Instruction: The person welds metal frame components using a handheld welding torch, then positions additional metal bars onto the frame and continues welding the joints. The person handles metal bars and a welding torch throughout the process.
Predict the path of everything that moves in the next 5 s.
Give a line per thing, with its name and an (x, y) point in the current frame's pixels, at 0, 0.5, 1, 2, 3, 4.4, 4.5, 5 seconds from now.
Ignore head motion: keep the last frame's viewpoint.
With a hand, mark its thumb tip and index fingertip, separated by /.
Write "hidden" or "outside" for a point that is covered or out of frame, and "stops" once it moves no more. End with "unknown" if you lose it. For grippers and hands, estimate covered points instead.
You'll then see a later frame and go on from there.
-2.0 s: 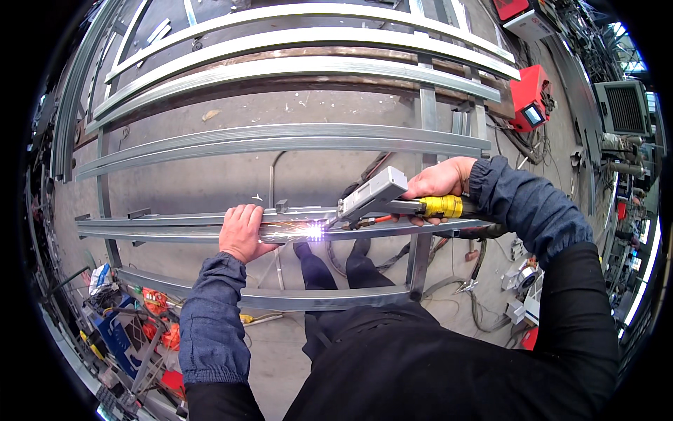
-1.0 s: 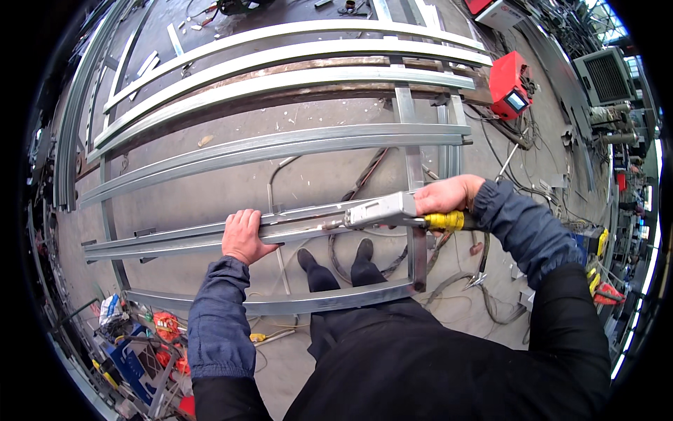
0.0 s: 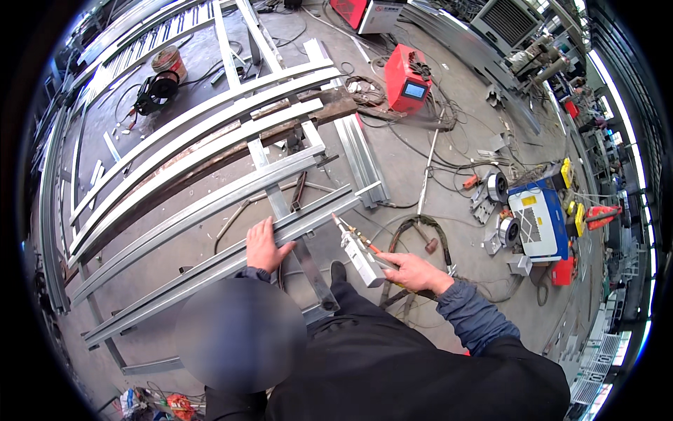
handheld welding torch with yellow grip: (365, 261) (369, 242) (368, 238) (370, 238) (372, 237) (379, 243) (382, 247) (398, 188)
left hand: (288, 245)/(268, 219) (296, 243)/(282, 219) stops
right hand: (382, 273)/(375, 255) (388, 251)/(380, 238) (387, 246)/(380, 235) (388, 246)/(382, 238) (390, 245)/(384, 237) (395, 255)/(387, 240) (400, 258)/(390, 243) (409, 186)/(404, 200)

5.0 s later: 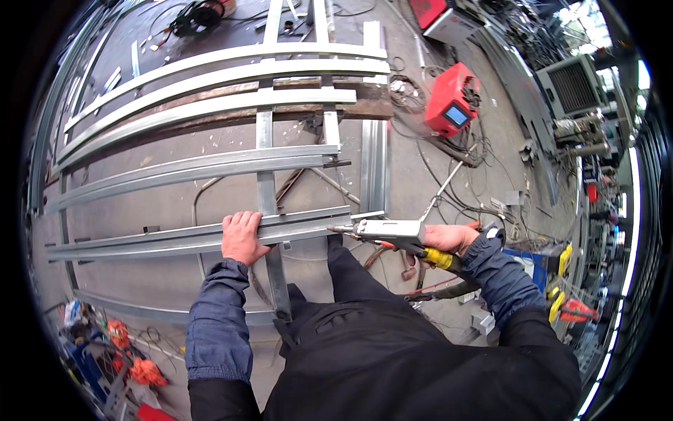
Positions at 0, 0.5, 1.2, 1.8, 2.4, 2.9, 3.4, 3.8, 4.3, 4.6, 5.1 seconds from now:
handheld welding torch with yellow grip: (397, 235) (384, 194) (379, 188) (382, 189) (386, 191) (391, 196) (391, 249) (270, 309) (230, 273) (234, 261) (243, 279)
left hand: (267, 244)/(261, 215) (267, 245)/(261, 216) (268, 245)/(261, 217) (268, 246)/(260, 218) (267, 244)/(260, 217) (267, 245)/(261, 216) (261, 243)/(254, 212) (258, 359)/(249, 354) (300, 418)/(299, 416) (276, 414)/(275, 413) (189, 387)/(187, 384)
right hand: (410, 239)/(398, 249) (396, 190)/(395, 207) (391, 183)/(396, 199) (395, 185)/(401, 198) (399, 186)/(400, 199) (407, 193)/(408, 204) (408, 256)/(389, 261) (286, 316)/(282, 311) (224, 279)/(244, 271) (229, 273)/(249, 265) (257, 288)/(260, 280)

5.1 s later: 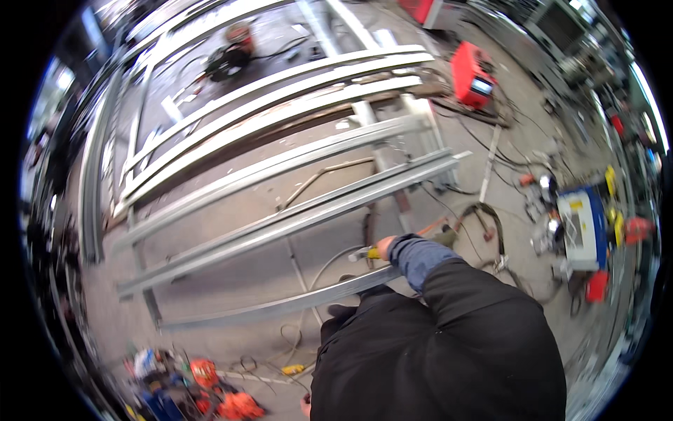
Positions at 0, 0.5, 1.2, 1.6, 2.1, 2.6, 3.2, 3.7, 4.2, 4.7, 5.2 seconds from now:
long galvanized steel channel bar: (284, 225) (284, 225) (355, 189) (371, 184) (379, 182) (372, 172) (394, 144) (370, 151) (294, 157) (283, 215) (318, 268)
left hand: (314, 391)/(309, 390) (274, 269)/(272, 255) (381, 201)/(377, 168) (393, 197)/(385, 175) (391, 196)/(384, 179) (393, 191)/(387, 174) (392, 173)/(388, 142) (342, 206)/(342, 155) (275, 236)/(273, 220) (207, 239)/(211, 235) (181, 298)/(189, 292)
right hand: (382, 256)/(381, 251) (390, 244)/(389, 240) (438, 172)/(420, 158) (432, 169)/(422, 160) (431, 166)/(423, 159) (429, 166)/(418, 161) (372, 197)/(369, 188) (332, 184)/(327, 159) (331, 181)/(322, 142) (385, 196)/(371, 201) (381, 244)/(371, 244)

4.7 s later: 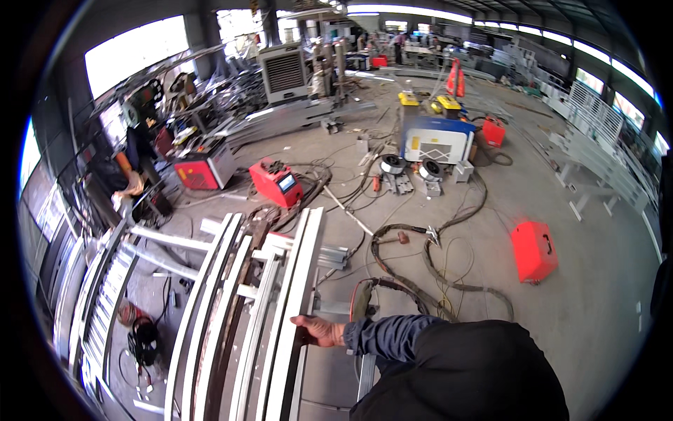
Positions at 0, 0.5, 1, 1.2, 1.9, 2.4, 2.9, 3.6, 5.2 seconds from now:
handheld welding torch with yellow grip: hidden hidden hidden hidden hidden (353, 356) (353, 389) hidden hidden
long galvanized steel channel bar: (277, 384) (344, 390) (335, 390) (334, 392) outside stops
right hand: (293, 316)/(294, 326) (338, 335)/(338, 342) (324, 342)/(347, 338) (320, 343)/(345, 336) (354, 339)/(353, 336) (363, 335)/(357, 328) (379, 341)/(363, 342) outside unknown

